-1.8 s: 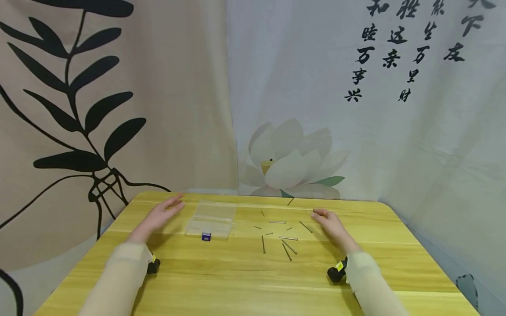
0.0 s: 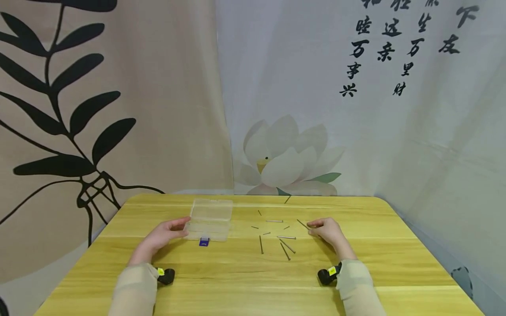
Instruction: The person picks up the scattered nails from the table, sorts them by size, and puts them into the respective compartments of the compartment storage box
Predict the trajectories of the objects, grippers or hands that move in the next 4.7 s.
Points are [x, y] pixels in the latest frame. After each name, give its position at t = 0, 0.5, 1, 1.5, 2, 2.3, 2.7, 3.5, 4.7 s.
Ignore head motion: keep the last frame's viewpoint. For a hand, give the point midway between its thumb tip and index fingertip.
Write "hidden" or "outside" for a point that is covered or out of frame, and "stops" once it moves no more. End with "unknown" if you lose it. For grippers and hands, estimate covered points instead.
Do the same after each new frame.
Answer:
long metal nail: [304, 225] [303, 224] [302, 225] [302, 226] [304, 219] [305, 213] [302, 210] [295, 211] [233, 209]
right hand: [303, 228] [303, 228] [303, 228] [305, 227] [307, 220] [308, 214] [305, 209] [298, 210] [236, 208]

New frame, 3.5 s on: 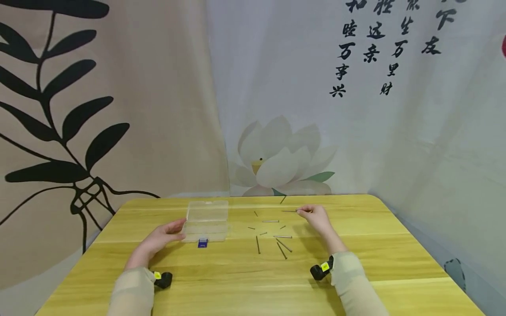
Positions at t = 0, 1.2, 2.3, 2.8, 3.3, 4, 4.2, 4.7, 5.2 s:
long metal nail: [290, 211] [229, 210] [216, 226] stops
right hand: [293, 210] [232, 209] [216, 222] [226, 214] [258, 197] [282, 195] [282, 196] stops

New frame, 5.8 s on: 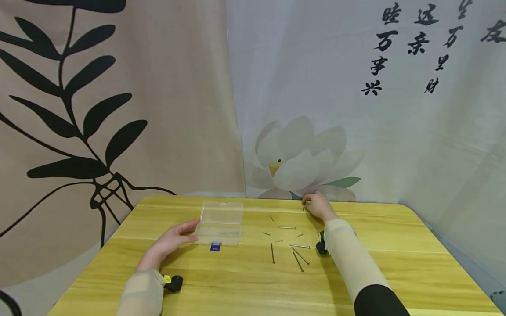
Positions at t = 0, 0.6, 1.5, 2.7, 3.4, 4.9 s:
long metal nail: [304, 205] [304, 205] [304, 206] [299, 212] [297, 212] [281, 205]
right hand: [299, 204] [300, 205] [300, 206] [297, 205] [300, 211] [283, 204]

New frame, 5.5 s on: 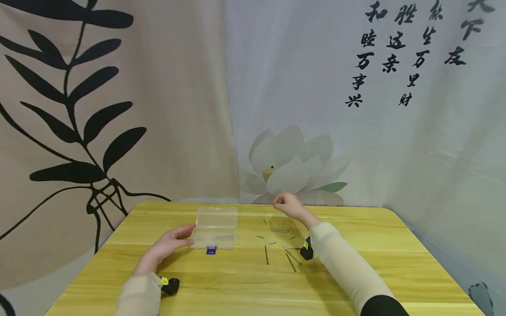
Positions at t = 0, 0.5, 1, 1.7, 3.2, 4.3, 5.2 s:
long metal nail: [267, 205] [255, 212] [243, 221] [229, 223] [227, 233] stops
right hand: [269, 205] [257, 210] [246, 218] [233, 221] [249, 217] [296, 243] [296, 248]

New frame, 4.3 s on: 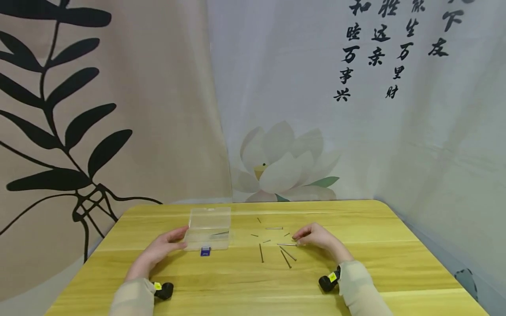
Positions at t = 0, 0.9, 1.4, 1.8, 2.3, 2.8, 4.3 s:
long metal nail: [287, 244] [287, 244] [287, 245] [287, 244] [287, 240] [292, 225] [279, 214]
right hand: [290, 240] [290, 245] [290, 244] [290, 243] [291, 238] [295, 224] [281, 214]

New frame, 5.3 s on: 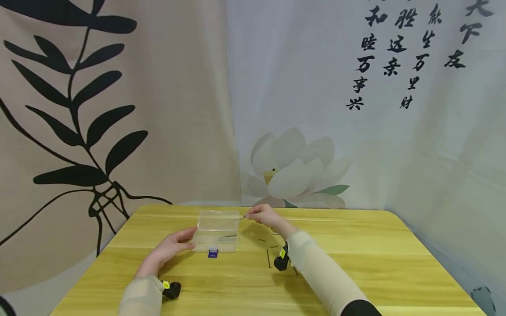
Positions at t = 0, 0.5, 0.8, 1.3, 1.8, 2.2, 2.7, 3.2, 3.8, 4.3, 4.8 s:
long metal nail: [238, 219] [226, 232] [225, 234] stops
right hand: [241, 216] [228, 226] [227, 230] [233, 226] [267, 223] [288, 240] [299, 257] [300, 263] [300, 254] stops

